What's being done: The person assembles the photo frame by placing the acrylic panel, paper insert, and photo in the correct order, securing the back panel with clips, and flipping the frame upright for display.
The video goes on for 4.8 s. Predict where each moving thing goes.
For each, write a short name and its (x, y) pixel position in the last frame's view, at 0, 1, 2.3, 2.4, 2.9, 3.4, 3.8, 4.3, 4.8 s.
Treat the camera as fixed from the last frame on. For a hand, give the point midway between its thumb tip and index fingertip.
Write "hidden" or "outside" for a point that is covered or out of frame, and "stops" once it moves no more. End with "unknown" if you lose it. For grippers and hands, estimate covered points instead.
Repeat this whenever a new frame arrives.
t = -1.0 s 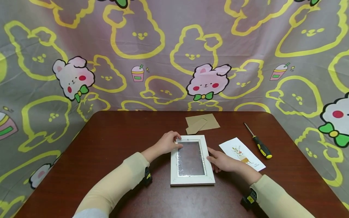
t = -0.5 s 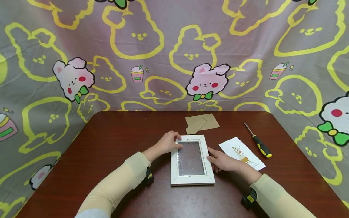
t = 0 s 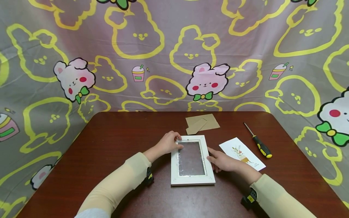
left hand: (182, 145) (182, 145) (174, 139) stops
right hand: (206, 152) (206, 152) (206, 152) (206, 152) (207, 152) (230, 147) (246, 150) (246, 151) (246, 155)

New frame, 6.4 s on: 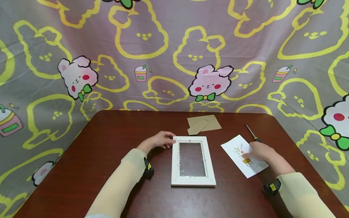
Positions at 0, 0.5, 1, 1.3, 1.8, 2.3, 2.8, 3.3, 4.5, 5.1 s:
white photo print with flower illustration: (244, 156) (246, 154) (245, 151) (243, 149) (236, 141) (225, 136) (213, 139) (208, 144) (205, 158) (200, 160)
right hand: (247, 153) (250, 149) (251, 148) (248, 143) (242, 135) (231, 131) (219, 134) (211, 139) (201, 147) (195, 150)

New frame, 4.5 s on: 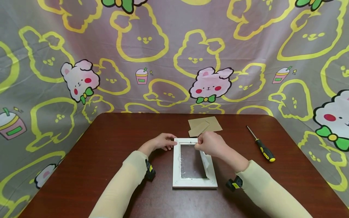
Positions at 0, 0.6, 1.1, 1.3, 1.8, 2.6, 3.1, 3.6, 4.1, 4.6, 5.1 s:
white photo print with flower illustration: (206, 159) (201, 161) (199, 163) (198, 163) (197, 164) (195, 163) (195, 162) stops
right hand: (202, 148) (196, 152) (193, 155) (191, 156) (188, 158) (185, 160) (184, 161) (184, 161) (186, 158) (192, 145) (199, 131)

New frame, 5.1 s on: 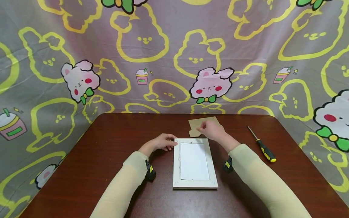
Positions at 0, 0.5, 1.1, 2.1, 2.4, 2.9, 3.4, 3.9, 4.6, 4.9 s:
brown back panel with stand: (204, 125) (204, 125) (205, 125) (205, 125) (206, 125) (207, 125) (211, 126) (213, 126) stops
right hand: (200, 132) (209, 127) (207, 124) (203, 124) (202, 122) (205, 123) (209, 125) (213, 126) (215, 126) (215, 126)

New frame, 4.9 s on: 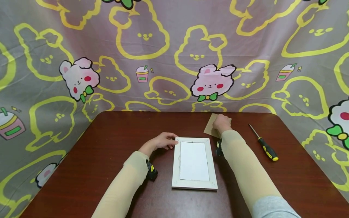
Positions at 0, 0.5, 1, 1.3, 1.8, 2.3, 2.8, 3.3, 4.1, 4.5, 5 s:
brown back panel with stand: (217, 125) (220, 125) (225, 121) (227, 118) (223, 117) (214, 123) (205, 129) (196, 135) (195, 143) (194, 146) (194, 150)
right hand: (217, 125) (218, 125) (222, 118) (224, 114) (219, 113) (209, 119) (200, 127) (191, 134) (190, 142) (191, 145) (191, 150)

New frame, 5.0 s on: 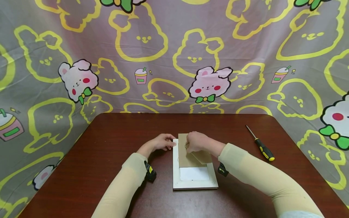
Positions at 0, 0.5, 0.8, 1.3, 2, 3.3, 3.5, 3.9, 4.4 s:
brown back panel with stand: (193, 150) (192, 152) (192, 153) (192, 153) (192, 155) (192, 157) (193, 158) stops
right hand: (189, 150) (189, 151) (189, 152) (189, 153) (189, 154) (189, 157) (189, 158) stops

